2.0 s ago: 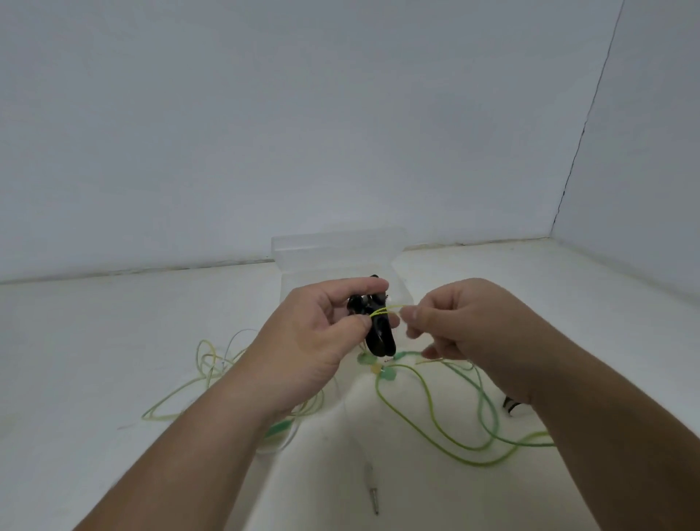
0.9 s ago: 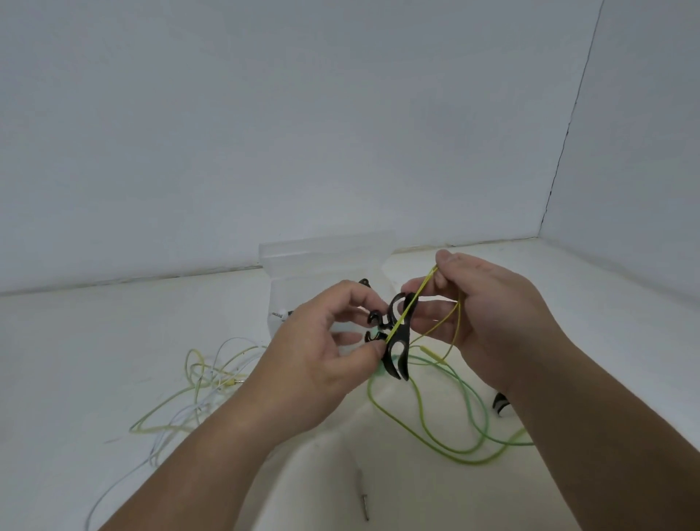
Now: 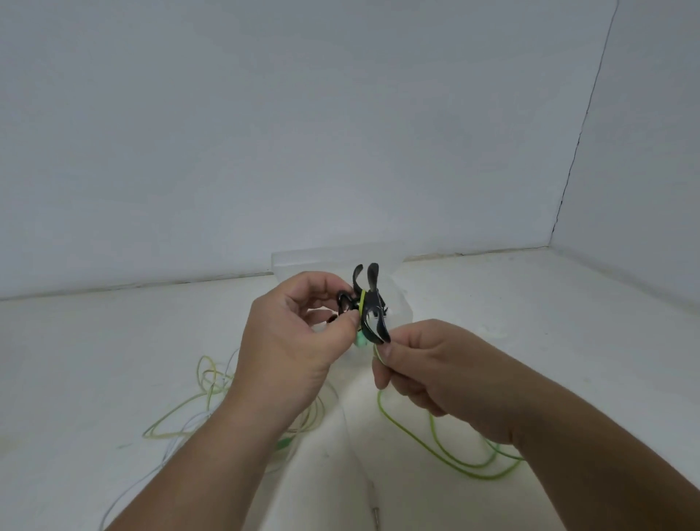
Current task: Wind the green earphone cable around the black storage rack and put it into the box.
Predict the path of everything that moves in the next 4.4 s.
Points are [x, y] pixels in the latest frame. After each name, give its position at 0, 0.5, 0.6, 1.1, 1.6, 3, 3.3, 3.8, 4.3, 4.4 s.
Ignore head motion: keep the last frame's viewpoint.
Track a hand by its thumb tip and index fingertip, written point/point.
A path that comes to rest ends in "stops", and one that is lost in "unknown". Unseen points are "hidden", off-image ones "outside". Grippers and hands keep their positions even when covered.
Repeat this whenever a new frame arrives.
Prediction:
black cable winder rack: [369, 304] [356, 300] [357, 308] [401, 347] [355, 301] [348, 297] [354, 302] [368, 309] [389, 342] [397, 350]
green earphone cable: [427, 427] [430, 422] [431, 418] [440, 396] [427, 422] [424, 427] [427, 425] [385, 412] [426, 395] [426, 396]
left hand: [360, 314]/[358, 293] [347, 307]/[345, 291] [352, 313]/[350, 295] [388, 353]/[400, 329] [342, 310]/[346, 292] [342, 307]/[342, 289] [344, 309]/[347, 291] [355, 318]/[362, 296] [374, 346]/[389, 332] [380, 351]/[396, 337]
right hand: [377, 341]/[381, 386] [382, 349]/[374, 387] [385, 343]/[379, 379] [435, 281]/[430, 315] [371, 361]/[371, 393] [364, 371]/[360, 400] [371, 362]/[357, 402] [370, 363]/[357, 419] [420, 287]/[423, 320] [422, 284]/[431, 314]

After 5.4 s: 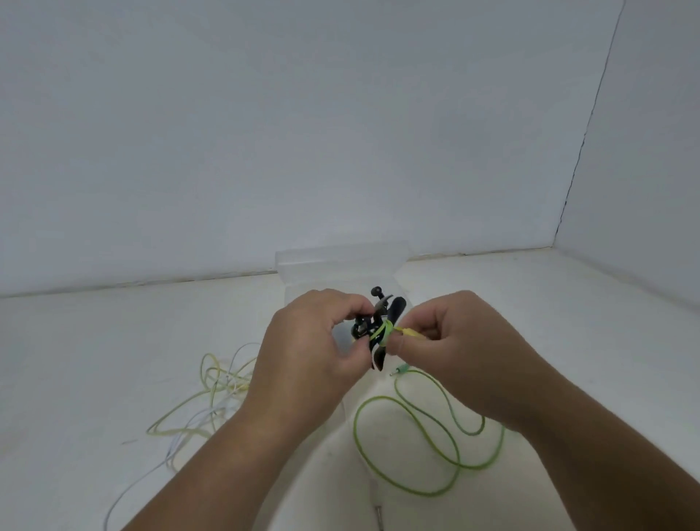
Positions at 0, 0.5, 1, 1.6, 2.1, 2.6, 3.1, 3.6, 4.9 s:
black cable winder rack: [381, 328] [404, 350] [374, 308] [360, 305] [356, 303] [376, 315] [385, 347] [394, 330] [373, 326]
green earphone cable: [421, 412] [422, 405] [411, 402] [409, 423] [410, 421] [414, 424] [419, 416] [420, 409] [418, 420]
left hand: [370, 335]/[382, 316] [395, 355]/[406, 329] [370, 318]/[365, 295] [351, 312]/[354, 293] [347, 311]/[352, 292] [363, 328]/[372, 306] [364, 350]/[388, 332] [381, 342]/[389, 313] [359, 333]/[374, 313]
right hand: [393, 340]/[412, 361] [429, 289]/[436, 305] [388, 340]/[378, 378] [371, 369]/[377, 392] [381, 358]/[374, 391] [372, 359]/[376, 385] [426, 307]/[425, 335] [419, 297]/[423, 335] [401, 323]/[395, 351]

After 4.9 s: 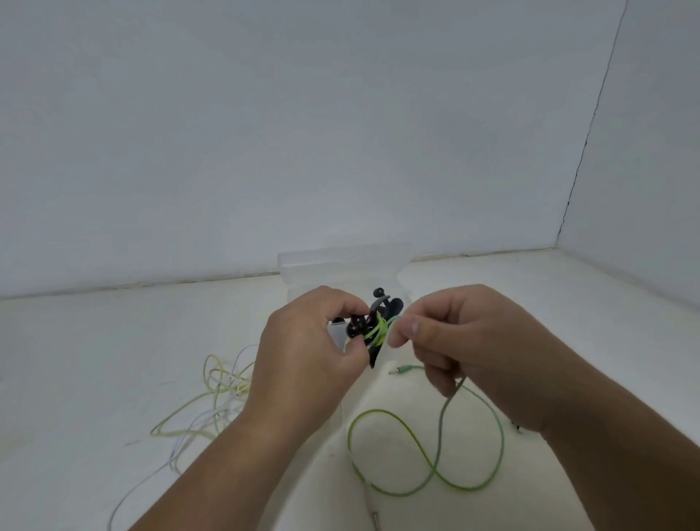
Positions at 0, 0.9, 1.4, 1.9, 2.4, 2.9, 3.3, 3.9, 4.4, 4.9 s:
black cable winder rack: [375, 327] [383, 313] [367, 312] [380, 319] [401, 343] [374, 310] [358, 302] [379, 333] [404, 335] [346, 291]
green earphone cable: [421, 422] [385, 318] [370, 315] [385, 326] [404, 344] [381, 344] [381, 336] [392, 333] [406, 340] [368, 313]
left hand: [362, 334]/[376, 315] [377, 328]/[374, 301] [358, 322]/[358, 300] [372, 334]/[378, 311] [389, 348]/[397, 323] [366, 324]/[361, 300] [351, 316]/[348, 295] [361, 340]/[381, 323] [398, 356]/[401, 320] [344, 313]/[340, 287]
right hand: [404, 324]/[398, 352] [381, 347]/[376, 392] [375, 360]/[377, 400] [373, 350]/[382, 385] [424, 293]/[415, 318] [383, 348]/[374, 388] [393, 354]/[384, 381] [407, 302]/[410, 337] [406, 306]/[423, 352] [418, 314]/[410, 342]

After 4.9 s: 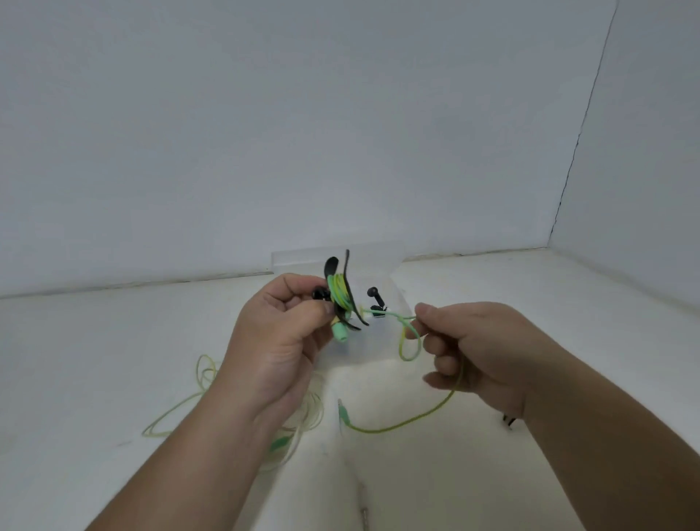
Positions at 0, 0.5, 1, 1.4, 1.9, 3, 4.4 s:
black cable winder rack: [339, 290] [304, 275] [297, 276] [282, 273] [321, 281] [291, 279] [371, 324]
green earphone cable: [361, 312] [337, 297] [328, 300] [317, 292] [342, 306] [306, 301] [375, 328]
left hand: [337, 312]/[332, 286] [300, 297]/[302, 275] [291, 296]/[290, 275] [277, 293]/[274, 273] [320, 299]/[311, 275] [289, 292]/[279, 276] [364, 333]/[369, 320]
right hand: [410, 313]/[402, 341] [451, 279]/[488, 326] [440, 309]/[429, 334] [505, 278]/[487, 274] [455, 278]/[438, 246] [542, 303]/[541, 296] [387, 334]/[408, 359]

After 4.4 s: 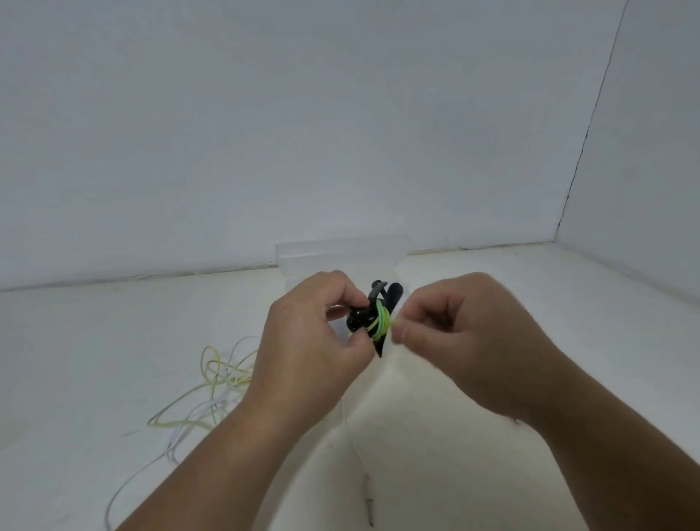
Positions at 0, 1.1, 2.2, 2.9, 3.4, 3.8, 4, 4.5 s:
black cable winder rack: [376, 316] [355, 292] [381, 324] [363, 294] [358, 297] [373, 313] [381, 326] [396, 322]
green earphone cable: [381, 320] [360, 295] [386, 325] [365, 298] [361, 300] [377, 316] [385, 326] [397, 324]
left hand: [369, 325]/[375, 312] [349, 305]/[344, 284] [375, 330]/[379, 314] [355, 307]/[350, 286] [350, 311]/[348, 291] [366, 324]/[368, 305] [371, 333]/[378, 316] [386, 338]/[385, 307]
right hand: [393, 326]/[414, 351] [372, 340]/[363, 374] [419, 284]/[411, 308] [381, 344]/[367, 379] [388, 325]/[393, 368] [387, 326]/[389, 355] [413, 294]/[410, 321] [408, 295]/[414, 330]

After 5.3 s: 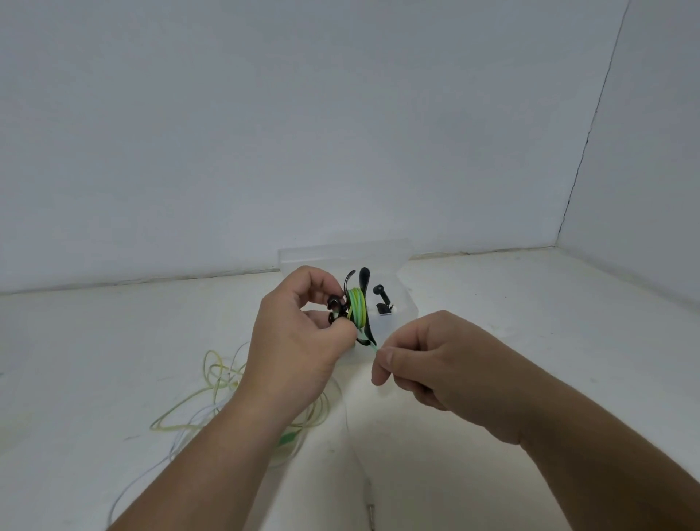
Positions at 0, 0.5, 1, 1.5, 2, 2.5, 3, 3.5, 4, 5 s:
black cable winder rack: [354, 305] [361, 311] [381, 325] [390, 328] [382, 321] [381, 326] [390, 326] [388, 321] [381, 315] [395, 320]
green earphone cable: [358, 310] [365, 313] [387, 332] [399, 334] [390, 329] [375, 329] [392, 324] [390, 321] [384, 320] [391, 325]
left hand: [340, 327]/[346, 300] [344, 325]/[353, 299] [367, 338]/[386, 309] [381, 343]/[414, 307] [391, 330]/[400, 309] [396, 328]/[396, 306] [399, 332]/[402, 302] [397, 330]/[388, 292] [394, 323]/[376, 301] [390, 311]/[383, 295]
right hand: [381, 354]/[378, 389] [382, 351]/[380, 386] [389, 323]/[402, 356] [393, 312]/[411, 322] [402, 306]/[390, 316] [388, 311]/[368, 305] [411, 299]/[407, 297] [416, 295]/[417, 303] [407, 297]/[375, 276] [397, 336]/[384, 281]

